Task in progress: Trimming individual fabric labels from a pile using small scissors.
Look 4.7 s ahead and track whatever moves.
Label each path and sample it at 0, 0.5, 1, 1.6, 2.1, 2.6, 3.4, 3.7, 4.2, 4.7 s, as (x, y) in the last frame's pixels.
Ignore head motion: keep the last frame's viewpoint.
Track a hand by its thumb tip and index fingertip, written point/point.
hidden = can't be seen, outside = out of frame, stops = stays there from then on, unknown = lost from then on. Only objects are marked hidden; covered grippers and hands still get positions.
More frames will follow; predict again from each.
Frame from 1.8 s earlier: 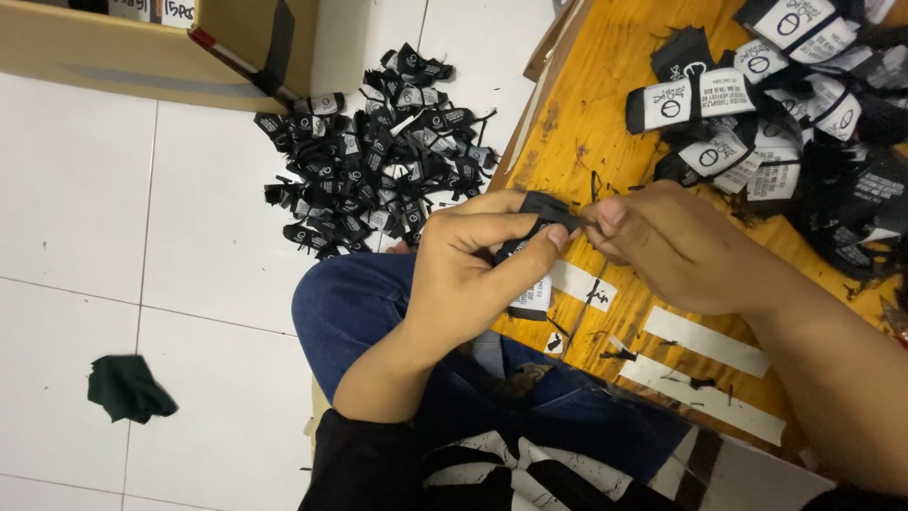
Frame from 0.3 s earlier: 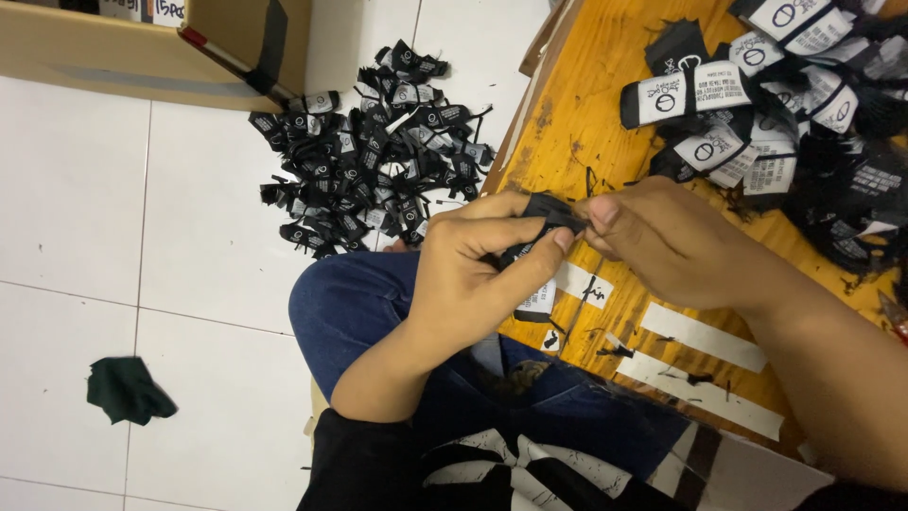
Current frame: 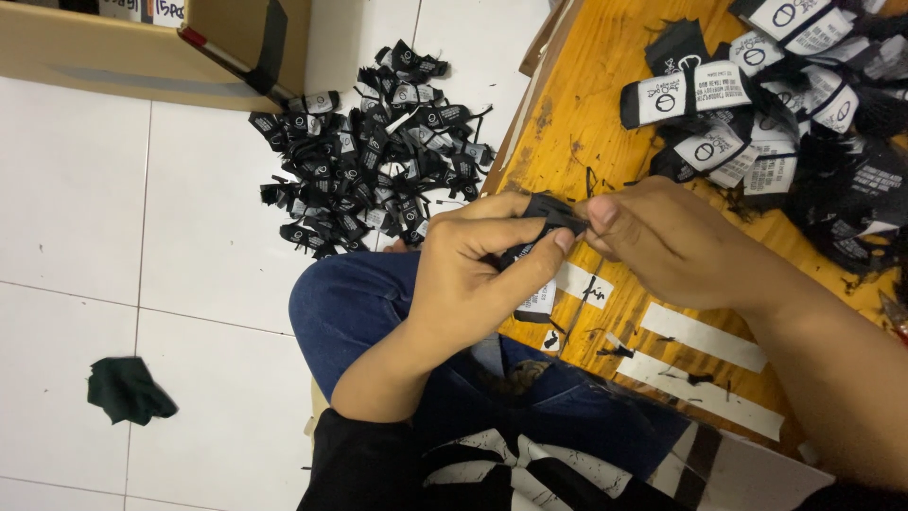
small thread snips: (592, 220) (593, 221) (592, 221) (592, 223) (659, 201) (645, 244) (652, 198) (659, 197) (652, 192) (595, 214)
left hand: (564, 248)/(575, 233) (562, 248)/(578, 233) (565, 249)/(577, 237) (563, 250)/(577, 239) (547, 236)/(570, 240) (542, 230)/(552, 148) (555, 235)/(528, 195) (564, 238)/(563, 218) (551, 238)/(559, 223) (549, 233)/(557, 214)
right hand: (597, 211)/(624, 266) (596, 211)/(625, 270) (594, 214)/(624, 269) (590, 214)/(621, 271) (581, 257)/(579, 200) (577, 290)/(575, 266) (572, 224)/(584, 209) (577, 233)/(586, 193) (611, 220)/(588, 209) (599, 197)/(599, 262)

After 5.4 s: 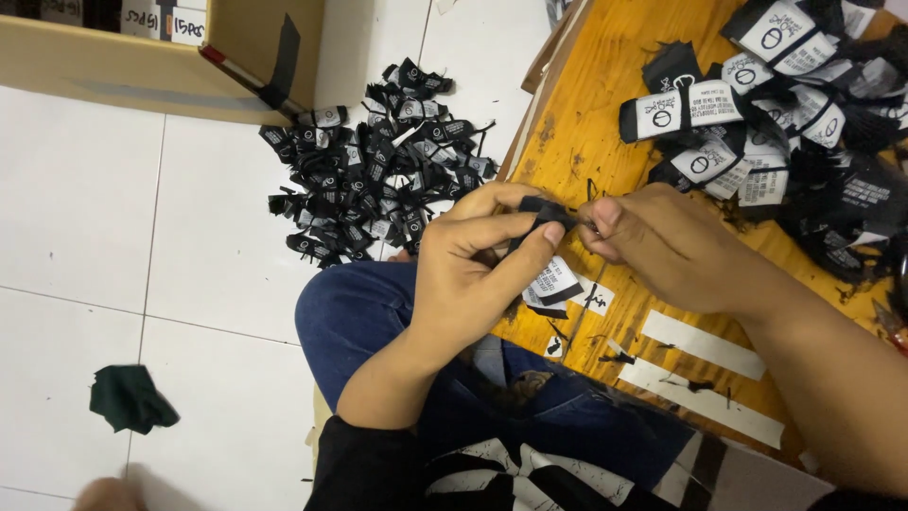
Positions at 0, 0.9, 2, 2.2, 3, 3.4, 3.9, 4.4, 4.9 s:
small thread snips: (593, 223) (595, 223) (596, 225) (598, 224) (598, 225) (598, 225) (598, 225) (600, 219) (653, 228)
left hand: (555, 238)/(563, 224) (555, 238)/(563, 224) (564, 245)/(575, 231) (564, 247)/(574, 232) (568, 249)/(579, 235) (567, 249)/(578, 235) (567, 249)/(578, 235) (567, 246)/(577, 235) (539, 234)/(578, 210)
right hand: (598, 208)/(610, 269) (600, 207)/(621, 272) (601, 208)/(635, 272) (601, 209)/(634, 272) (600, 212)/(628, 271) (601, 214)/(631, 273) (599, 212)/(625, 273) (605, 203)/(623, 268) (583, 262)/(580, 243)

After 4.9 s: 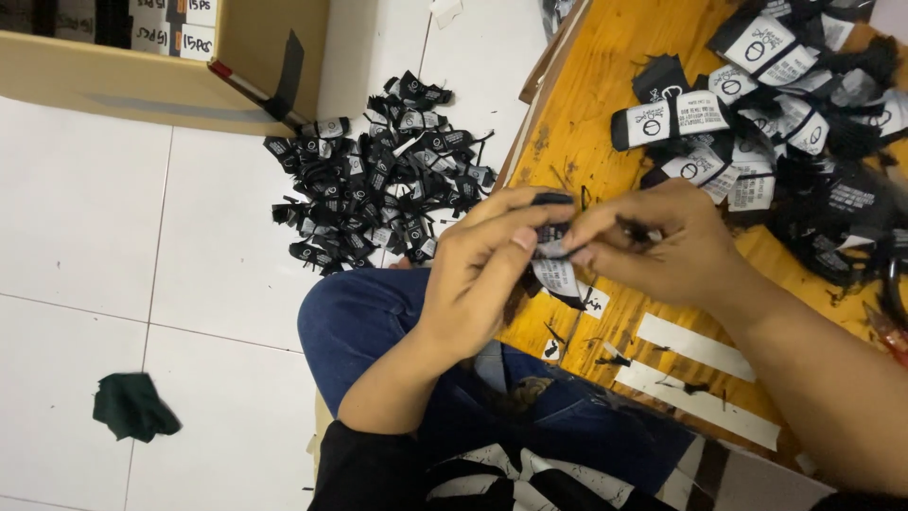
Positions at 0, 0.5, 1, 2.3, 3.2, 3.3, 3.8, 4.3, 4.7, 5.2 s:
small thread snips: (641, 231) (650, 204) (658, 206) (590, 226) stops
left hand: (530, 238)/(568, 215) (556, 246)/(544, 164) (562, 247)/(551, 225) (552, 246)/(557, 225) (555, 248)/(560, 231) (553, 248)/(560, 231) (553, 250)/(559, 232) (558, 252)/(561, 234) stops
right hand: (575, 265)/(572, 247) (571, 244)/(592, 220) (585, 230)/(603, 226) (598, 217)/(603, 266) (587, 218)/(603, 269) (591, 215)/(604, 267) (586, 221)/(603, 269) (584, 221)/(608, 272) (586, 220)/(604, 271) (591, 217)/(598, 267)

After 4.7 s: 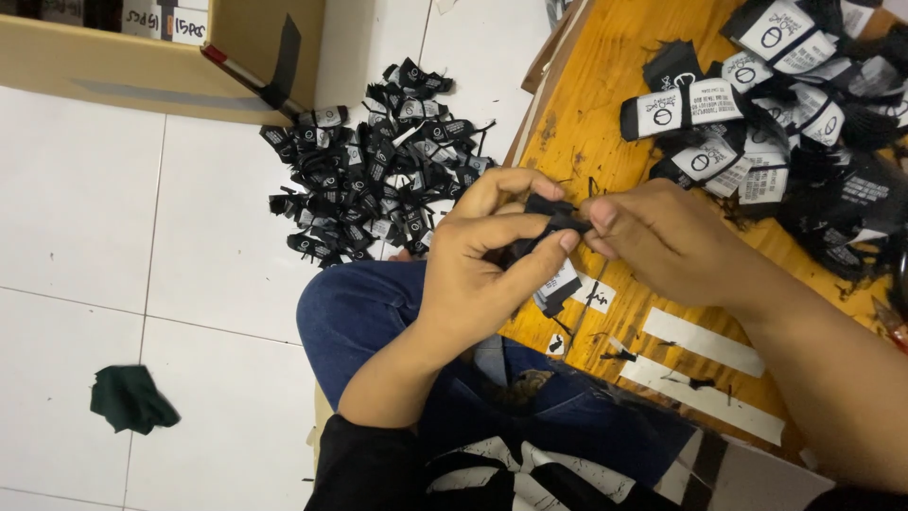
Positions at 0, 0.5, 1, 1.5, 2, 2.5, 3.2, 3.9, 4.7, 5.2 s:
bundle of black and white fabric labels: (549, 244) (550, 243) (551, 243) (546, 243) (543, 243) (544, 241) (566, 235) (576, 252) (532, 230) (531, 231)
small thread snips: (593, 221) (596, 220) (594, 220) (595, 219) (591, 217) (617, 216) (655, 226) (668, 212) (616, 208) (596, 221)
left hand: (568, 247)/(569, 233) (569, 247)/(571, 233) (570, 248)/(572, 233) (564, 242)/(569, 228) (562, 238)/(563, 224) (565, 239)/(566, 224) (557, 234)/(551, 161) (580, 253)/(579, 197) (556, 235)/(563, 228) (559, 235)/(564, 224)
right hand: (596, 212)/(612, 265) (601, 208)/(606, 261) (598, 210)/(621, 267) (599, 210)/(619, 265) (599, 208)/(621, 266) (616, 195)/(621, 250) (597, 262)/(599, 253) (594, 243)/(612, 233) (628, 188)/(592, 248) (603, 204)/(614, 268)

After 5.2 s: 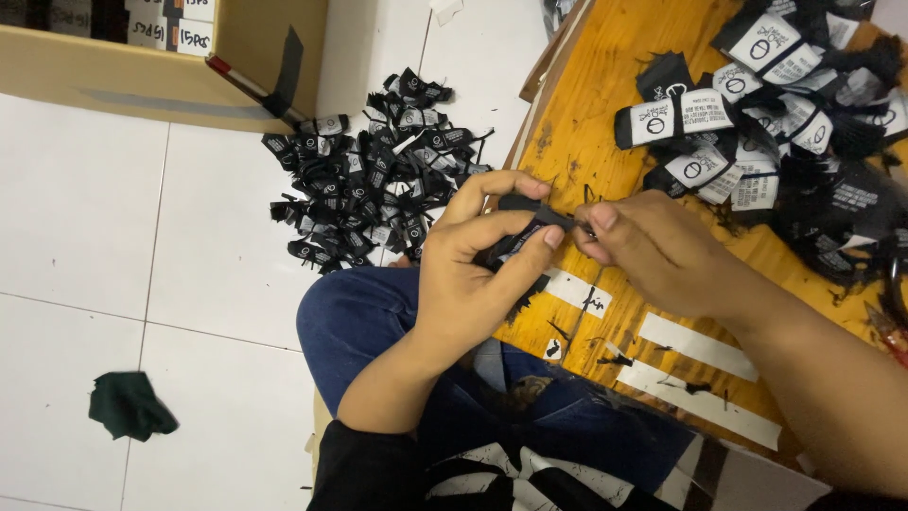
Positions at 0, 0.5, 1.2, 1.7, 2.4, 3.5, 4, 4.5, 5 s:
left hand: (554, 241)/(559, 230) (558, 242)/(562, 234) (559, 242)/(565, 239) (558, 240)/(564, 237) (560, 240)/(568, 229) (563, 239)/(568, 235) (563, 243)/(568, 243) stops

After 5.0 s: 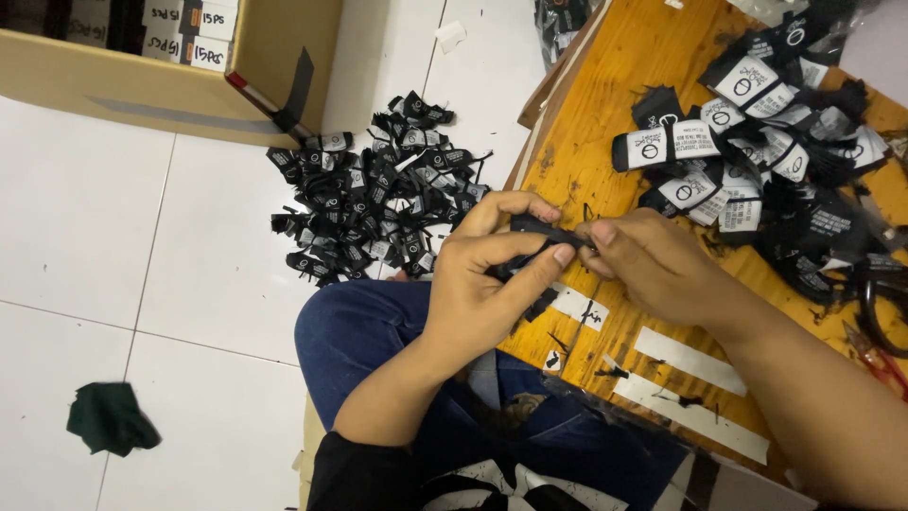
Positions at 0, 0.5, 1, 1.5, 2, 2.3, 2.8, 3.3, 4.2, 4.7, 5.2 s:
bundle of black and white fabric labels: (532, 255) (536, 258) (538, 260) (535, 258) (530, 251) (529, 251) (530, 251) (529, 250) (553, 237) (550, 255) (555, 249)
small thread snips: (590, 240) (590, 244) (591, 244) (589, 241) (586, 239) (586, 239) (587, 238) (588, 240) (664, 223) (647, 263) (657, 225)
left hand: (566, 260)/(570, 264) (568, 266)/(574, 256) (569, 264)/(572, 261) (567, 262)/(572, 252) (559, 256)/(566, 250) (560, 256)/(566, 250) (561, 258)/(567, 255) (561, 256)/(565, 257) (547, 244)/(574, 240) (535, 250)/(572, 207) (553, 258)/(537, 188)
right hand: (597, 225)/(611, 286) (592, 235)/(610, 289) (594, 233)/(620, 286) (592, 231)/(619, 284) (594, 228)/(619, 284) (592, 229)/(619, 286) (593, 229)/(621, 286) (593, 228)/(620, 284) (627, 249)/(602, 223) (575, 295)/(589, 286) (579, 251)/(602, 232)

